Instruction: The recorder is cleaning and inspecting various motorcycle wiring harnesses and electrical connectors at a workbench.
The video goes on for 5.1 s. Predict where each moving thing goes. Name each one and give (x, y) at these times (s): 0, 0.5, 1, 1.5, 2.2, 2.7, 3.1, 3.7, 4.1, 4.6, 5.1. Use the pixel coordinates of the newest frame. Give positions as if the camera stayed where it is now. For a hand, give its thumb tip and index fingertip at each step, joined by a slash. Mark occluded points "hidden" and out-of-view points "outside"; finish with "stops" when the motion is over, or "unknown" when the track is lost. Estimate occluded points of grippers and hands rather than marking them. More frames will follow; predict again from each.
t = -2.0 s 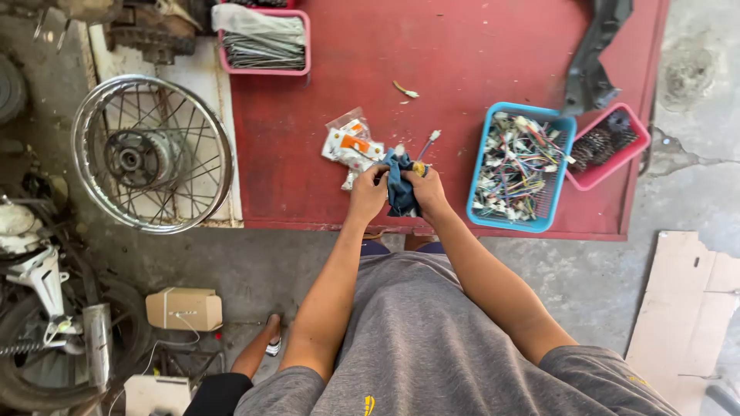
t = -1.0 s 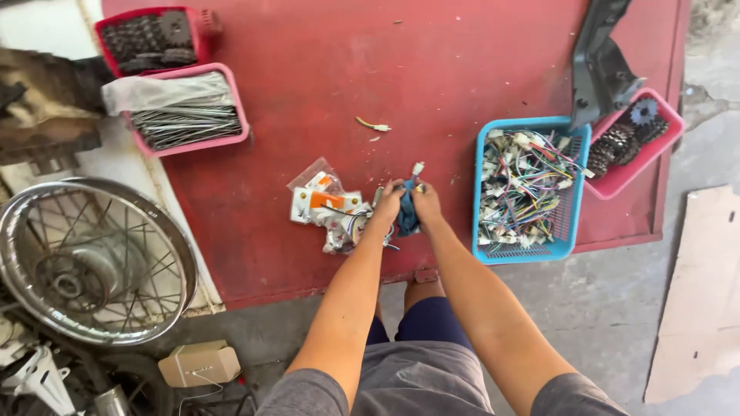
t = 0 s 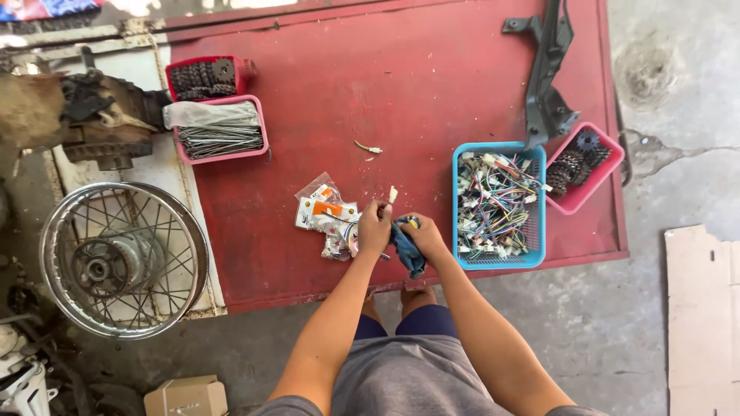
blue cleaning rag: (408, 248) (402, 250) (423, 247) (420, 192) (410, 225) (426, 227) (454, 181) (431, 220) (429, 219) (445, 196) (451, 185)
white connector with long red and blue wires: (391, 201) (400, 234) (394, 270) (403, 204) (450, 200) (449, 213) (438, 233) (454, 215) (462, 212) (439, 241) (437, 238)
left hand: (392, 208)/(389, 209) (393, 223)/(396, 222) (389, 223)/(392, 220) (402, 185)/(396, 174) (415, 204)/(411, 194) (419, 204)/(416, 197) (421, 222)/(420, 214) (420, 210)/(421, 204) (423, 209)/(419, 198) (427, 215)/(428, 208) (409, 207)/(409, 198)
right hand: (395, 227)/(394, 220) (392, 221)/(392, 213) (406, 229)/(399, 219) (438, 161)/(427, 161) (416, 180)/(414, 192) (424, 183)/(422, 191) (472, 138)/(469, 153) (419, 182)/(422, 187) (423, 180)/(424, 180) (465, 155)/(467, 166) (483, 141)/(477, 146)

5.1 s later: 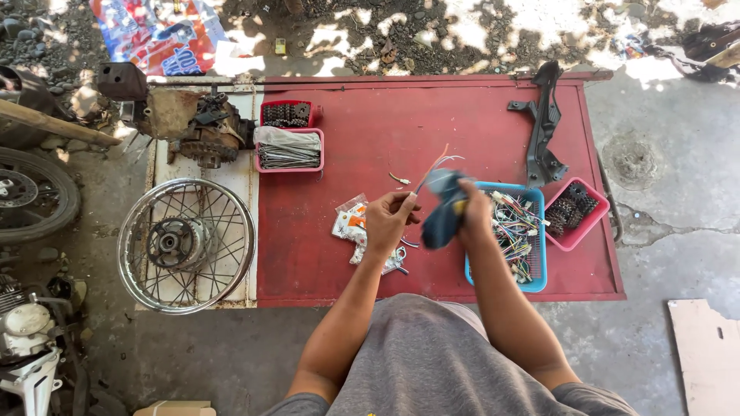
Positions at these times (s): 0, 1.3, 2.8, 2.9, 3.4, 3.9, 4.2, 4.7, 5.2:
blue cleaning rag: (444, 211) (422, 232) (435, 225) (437, 229) (461, 226) (434, 235) (431, 231) (433, 235) (441, 221)
white connector with long red and blue wires: (427, 177) (434, 185) (447, 164) (449, 168) (456, 218) (454, 181) (452, 188) (424, 197) (411, 220)
left hand: (413, 197)/(413, 197) (413, 211)/(414, 206) (429, 205)/(431, 194) (432, 204)/(434, 197) (453, 225)/(449, 211) (439, 215)/(430, 207) (435, 219)/(421, 217) (417, 217)/(401, 219) (387, 232)/(369, 235)
right hand: (464, 179)/(461, 186) (423, 201)/(422, 203) (441, 192)/(437, 190) (442, 197)/(437, 198) (480, 197)/(477, 201) (452, 202)/(440, 207) (447, 200)/(443, 209) (459, 205)/(448, 211) (472, 186)/(465, 195)

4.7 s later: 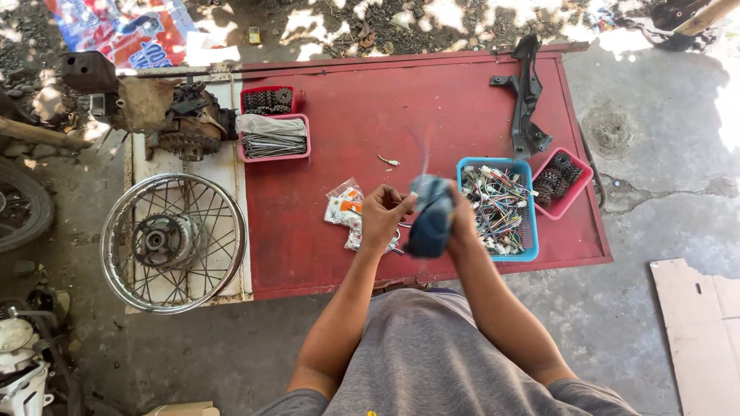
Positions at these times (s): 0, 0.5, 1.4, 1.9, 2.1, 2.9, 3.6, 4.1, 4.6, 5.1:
blue cleaning rag: (430, 216) (436, 202) (375, 227) (420, 218) (442, 202) (461, 193) (425, 218) (405, 217) (403, 189) (429, 211)
white connector with long red and blue wires: (420, 179) (409, 203) (363, 176) (402, 196) (420, 198) (429, 185) (424, 180) (394, 207) (395, 205) (418, 201)
left hand: (415, 199)/(399, 202) (386, 217)/(368, 221) (379, 212)/(367, 186) (404, 192)/(402, 188) (420, 199)/(419, 200) (431, 190)/(430, 187) (418, 199)/(423, 199) (395, 211)/(398, 211) (396, 205)/(399, 207) (419, 206)/(423, 206)
right hand: (454, 185)/(443, 191) (466, 165)/(458, 174) (379, 200)/(378, 217) (409, 201)/(419, 212) (427, 187)/(440, 193) (487, 158)/(463, 163) (429, 185)/(424, 188) (407, 195)/(407, 200) (399, 204)/(403, 193) (430, 195)/(428, 187)

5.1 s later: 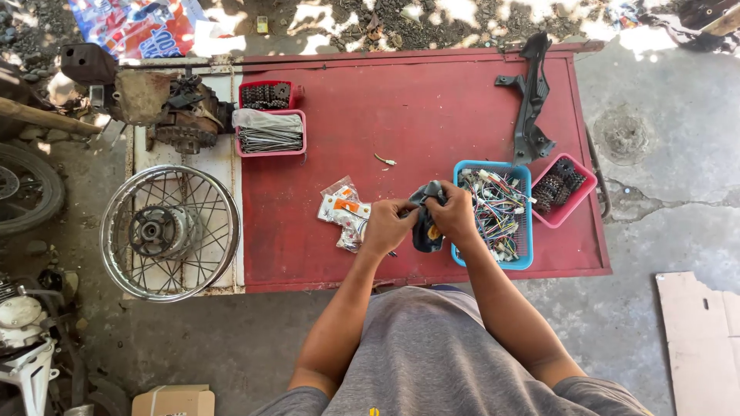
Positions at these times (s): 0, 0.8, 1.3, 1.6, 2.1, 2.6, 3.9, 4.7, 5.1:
blue cleaning rag: (427, 217) (514, 215) (520, 250) (524, 254) (432, 221) (385, 224) (405, 221) (421, 199) (418, 197)
white connector with long red and blue wires: (416, 207) (475, 191) (500, 200) (524, 186) hidden hidden hidden hidden hidden
white connector with short yellowish wires: (385, 161) (385, 161) (385, 161) (385, 161) (385, 161) (385, 161) (384, 203) (402, 191) (406, 180)
left hand: (416, 213)/(420, 213) (475, 197)/(471, 198) (502, 208)/(489, 194) (492, 210)/(475, 194) (423, 225)/(423, 210) (380, 211)/(383, 208) (386, 204)/(386, 205) (407, 196)/(405, 193) (414, 183)/(411, 181)
right hand: (429, 202)/(427, 193) (536, 197)/(529, 199) (515, 216)/(511, 211) (523, 211)/(531, 198) (432, 203)/(431, 192) (387, 215)/(381, 202) (391, 206)/(393, 204) (426, 168)/(425, 165) (417, 184)/(413, 177)

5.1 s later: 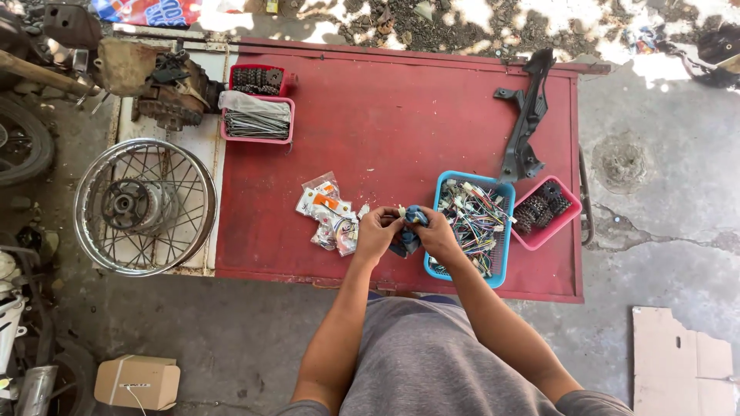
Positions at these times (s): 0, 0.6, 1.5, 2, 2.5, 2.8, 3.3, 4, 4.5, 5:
blue cleaning rag: (408, 232) (406, 216) (391, 210) (386, 223) (390, 221) (385, 224) (384, 225) (385, 225) (385, 221) (386, 217)
white connector with short yellowish wires: (399, 213) (379, 213) (365, 206) (369, 205) (373, 204) (365, 198) (368, 200) (371, 204) (370, 197) (373, 196)
left hand: (405, 219)/(403, 216) (384, 206)/(383, 210) (374, 207)/(372, 202) (375, 210)/(378, 204) (380, 207)/(380, 203) (373, 199)/(376, 194) (376, 205)/(377, 194) (376, 211)/(380, 202) (374, 203)/(377, 196) (379, 198)/(379, 191)
right hand: (409, 219)/(406, 211) (414, 204)/(413, 197) (388, 200)/(391, 197) (387, 222)/(389, 223) (388, 219)/(391, 220) (387, 219)/(393, 224) (386, 218)/(391, 223) (383, 221)/(387, 221) (382, 218)/(385, 216) (386, 213)/(388, 213)

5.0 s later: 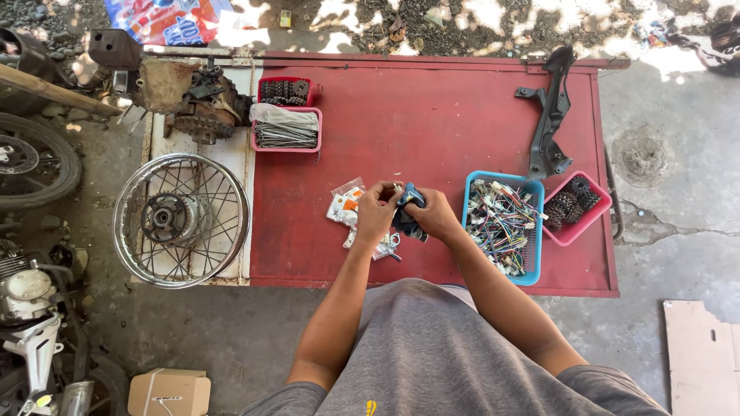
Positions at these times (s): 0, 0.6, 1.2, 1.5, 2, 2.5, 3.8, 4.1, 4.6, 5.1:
blue cleaning rag: (408, 213) (425, 183) (413, 197) (410, 205) (406, 193) (416, 197) (431, 187) (436, 181) (439, 193) (438, 199)
white connector with short yellowish wires: (397, 191) (389, 187) (396, 200) (397, 202) hidden hidden (414, 201) (418, 196) (415, 198) (422, 216)
left hand: (402, 193)/(402, 186) (391, 192)/(388, 177) (403, 206)/(398, 188) (402, 211)/(399, 197) (393, 213)/(401, 209) (404, 210)/(409, 213) (419, 205)/(424, 210) (414, 204)/(420, 211) (404, 205)/(412, 219) (417, 218)/(418, 233)
right hand: (408, 209)/(409, 208) (434, 172)/(433, 171) (396, 198)/(405, 193) (400, 205)/(405, 206) (396, 210)/(409, 202) (421, 193)/(422, 205) (423, 187)/(423, 207) (427, 185)/(429, 198) (439, 188)/(436, 200) (441, 194)/(438, 202)

